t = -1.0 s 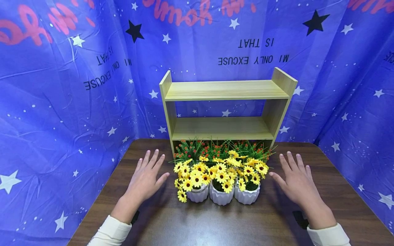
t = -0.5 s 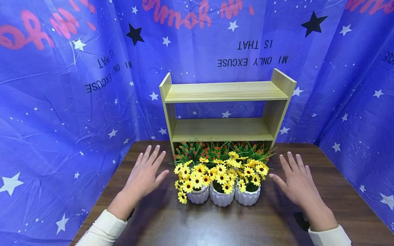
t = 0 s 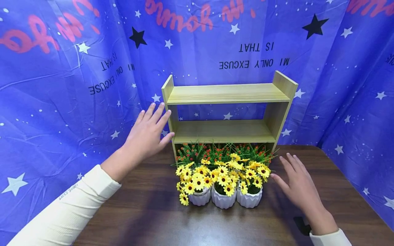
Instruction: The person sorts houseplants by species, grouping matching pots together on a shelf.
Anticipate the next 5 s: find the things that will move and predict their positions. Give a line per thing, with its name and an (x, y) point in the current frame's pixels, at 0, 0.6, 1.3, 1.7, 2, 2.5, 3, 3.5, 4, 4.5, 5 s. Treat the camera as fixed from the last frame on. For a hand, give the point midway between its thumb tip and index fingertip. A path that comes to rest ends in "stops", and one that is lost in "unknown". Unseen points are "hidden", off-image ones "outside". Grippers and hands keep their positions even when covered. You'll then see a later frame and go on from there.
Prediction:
yellow daisies in white ribbed pot: (251, 187) (251, 187) (251, 187) (251, 187) (251, 187) (251, 187) (251, 187) (251, 188) (251, 187) (256, 178) (264, 162)
left hand: (172, 122) (179, 95) (175, 93) stops
right hand: (278, 167) (278, 174) (270, 179) (268, 180) (265, 181) (259, 186) (256, 190) (254, 192) (253, 190) (258, 183) (267, 168)

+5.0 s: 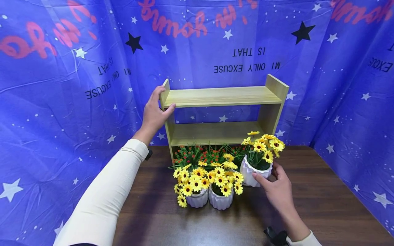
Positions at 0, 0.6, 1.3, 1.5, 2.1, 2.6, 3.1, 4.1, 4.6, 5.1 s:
yellow daisies in white ribbed pot: (259, 161) (269, 134) (272, 106) (275, 98) (271, 86) (266, 81) (261, 76) (256, 72) stops
right hand: (262, 167) (272, 142) (273, 113) (275, 106) (272, 93) (268, 88) (265, 83) (261, 78) (268, 92) (268, 129)

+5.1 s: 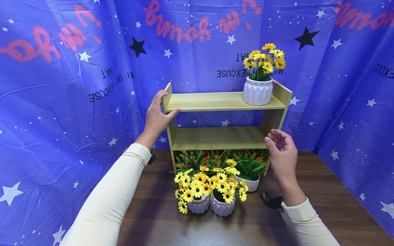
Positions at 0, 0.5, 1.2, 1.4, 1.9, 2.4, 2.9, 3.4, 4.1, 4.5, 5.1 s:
right hand: (271, 134) (269, 159) (253, 183) (247, 189) (236, 198) (226, 199) (225, 198) (226, 198) (227, 197) (224, 196) (223, 196)

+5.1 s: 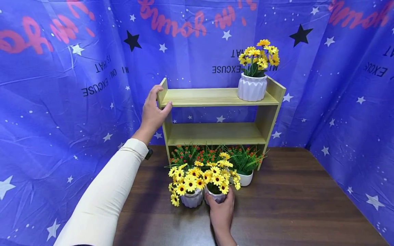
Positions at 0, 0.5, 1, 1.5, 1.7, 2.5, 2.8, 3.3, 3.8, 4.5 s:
yellow daisies in white ribbed pot: (217, 185) (218, 182) (221, 172) (225, 157) (229, 144) (239, 101) (236, 87) (231, 80) (226, 75) (222, 73)
right hand: (218, 191) (219, 187) (220, 178) (223, 163) (228, 151) (236, 109) (233, 96) (230, 89) (226, 85) (223, 80)

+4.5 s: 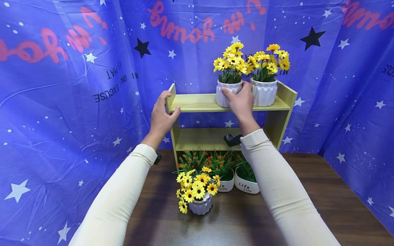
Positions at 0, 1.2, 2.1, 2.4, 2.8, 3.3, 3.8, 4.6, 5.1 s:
yellow daisies in white ribbed pot: (199, 193) (199, 193) (199, 193) (199, 193) (199, 193) (198, 192) (197, 192) (197, 190) (202, 181)
right hand: (232, 84) (228, 145) (228, 182) (220, 190) (211, 197) (201, 200) (196, 200) (198, 197) (204, 188)

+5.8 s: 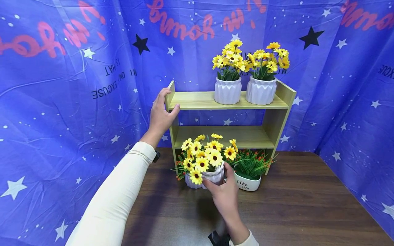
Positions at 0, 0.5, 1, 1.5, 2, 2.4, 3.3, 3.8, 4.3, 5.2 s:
yellow daisies in white ribbed pot: (209, 162) (212, 139) (213, 104) (204, 89) (198, 85) (195, 82) stops
right hand: (212, 171) (214, 148) (215, 112) (205, 97) (201, 92) (198, 88) (224, 122) (244, 151) (252, 173) (257, 181)

